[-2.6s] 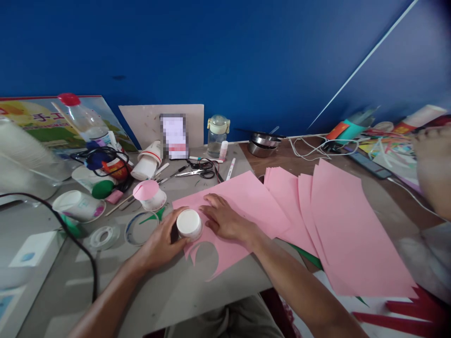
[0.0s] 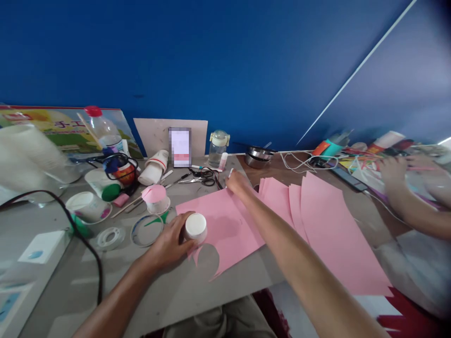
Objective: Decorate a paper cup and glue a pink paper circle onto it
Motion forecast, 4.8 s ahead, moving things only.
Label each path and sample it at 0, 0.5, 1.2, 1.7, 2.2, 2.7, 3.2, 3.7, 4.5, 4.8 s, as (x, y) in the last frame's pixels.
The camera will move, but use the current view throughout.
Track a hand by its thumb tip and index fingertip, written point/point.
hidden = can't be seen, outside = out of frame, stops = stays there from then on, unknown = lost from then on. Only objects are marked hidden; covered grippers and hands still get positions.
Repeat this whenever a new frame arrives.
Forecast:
white marker with pink tip: (230, 176) (256, 163) (209, 193) (192, 204) (183, 207) (188, 208) (194, 205) (235, 181) (223, 199) (222, 202)
left hand: (192, 238)/(194, 214) (193, 239)/(194, 214) (177, 222)/(182, 212) (179, 222)/(184, 218) (172, 221)/(178, 219) (173, 220)/(180, 214) (179, 224)/(184, 223) unknown
right hand: (226, 173)/(229, 174) (256, 156)/(251, 150) (201, 199)/(194, 199) (185, 205)/(182, 208) (173, 209)/(170, 214) (178, 210)/(174, 214) (206, 198)/(199, 203) (234, 182)/(238, 181) (221, 197)/(213, 195) (217, 200)/(211, 201)

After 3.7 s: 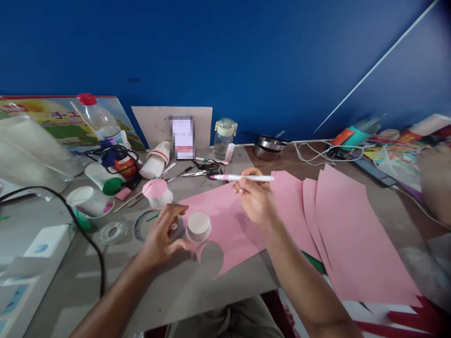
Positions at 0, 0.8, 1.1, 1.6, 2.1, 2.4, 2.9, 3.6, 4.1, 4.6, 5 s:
white marker with pink tip: (242, 177) (227, 196) (225, 199) (224, 200) (224, 201) (223, 199) (196, 207) (192, 207) (202, 215) (205, 218) (203, 219)
large thin tape roll: (149, 225) (149, 225) (149, 225) (149, 225) (149, 225) (149, 225) (149, 225) (149, 225) (133, 242) (110, 265) (189, 301)
right hand: (240, 178)/(245, 177) (226, 194)/(217, 191) (221, 196)/(215, 197) (220, 197)/(214, 199) (218, 205)/(212, 193) (222, 210)/(215, 188) (196, 235)/(173, 213) (209, 250)/(188, 248) unknown

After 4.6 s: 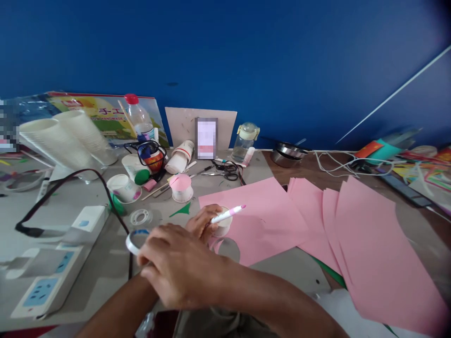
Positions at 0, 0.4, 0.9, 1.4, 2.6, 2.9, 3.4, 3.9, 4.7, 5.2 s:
white marker with pink tip: (228, 213) (226, 214) (224, 213) (223, 214) (258, 191) (256, 196) (251, 203) (251, 203) (267, 193) (263, 195)
large thin tape roll: (141, 244) (209, 288) hidden hidden hidden hidden hidden hidden hidden hidden
right hand: (143, 267)/(142, 264) (221, 269)/(207, 270) unknown

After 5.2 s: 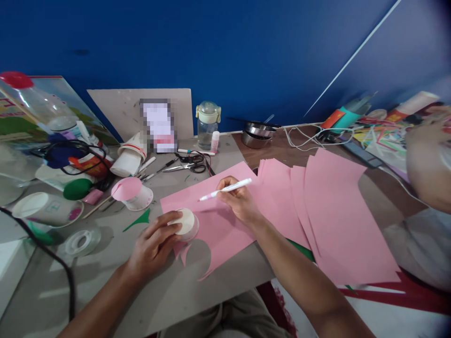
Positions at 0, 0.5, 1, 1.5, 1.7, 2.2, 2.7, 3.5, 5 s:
white marker with pink tip: (225, 190) (212, 197) stops
right hand: (215, 193)/(220, 192) (205, 195)/(205, 200) stops

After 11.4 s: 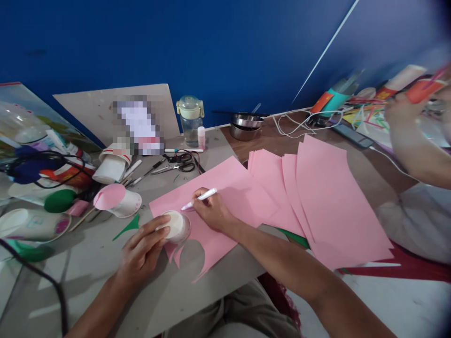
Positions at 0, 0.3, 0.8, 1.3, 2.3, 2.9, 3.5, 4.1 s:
white paper cup: (177, 226) (178, 226) (178, 226) (177, 226) (174, 226) (171, 230) stops
white marker with pink tip: (199, 199) (199, 199) (199, 199) (202, 202) (194, 229) (198, 267) (186, 282) (187, 280)
left hand: (161, 235)/(171, 232) (161, 235)/(171, 232) (161, 235)/(171, 232) (161, 235)/(171, 232) (162, 237)/(172, 232) (156, 237)/(168, 229) (153, 235)/(167, 221) (154, 235)/(167, 221)
right hand: (194, 201)/(193, 204) (194, 202)/(193, 205) (195, 203)/(193, 206) (199, 206)/(197, 209) (191, 233)/(191, 241) (185, 287)/(172, 286) (175, 286)/(169, 281) (176, 278)/(169, 274)

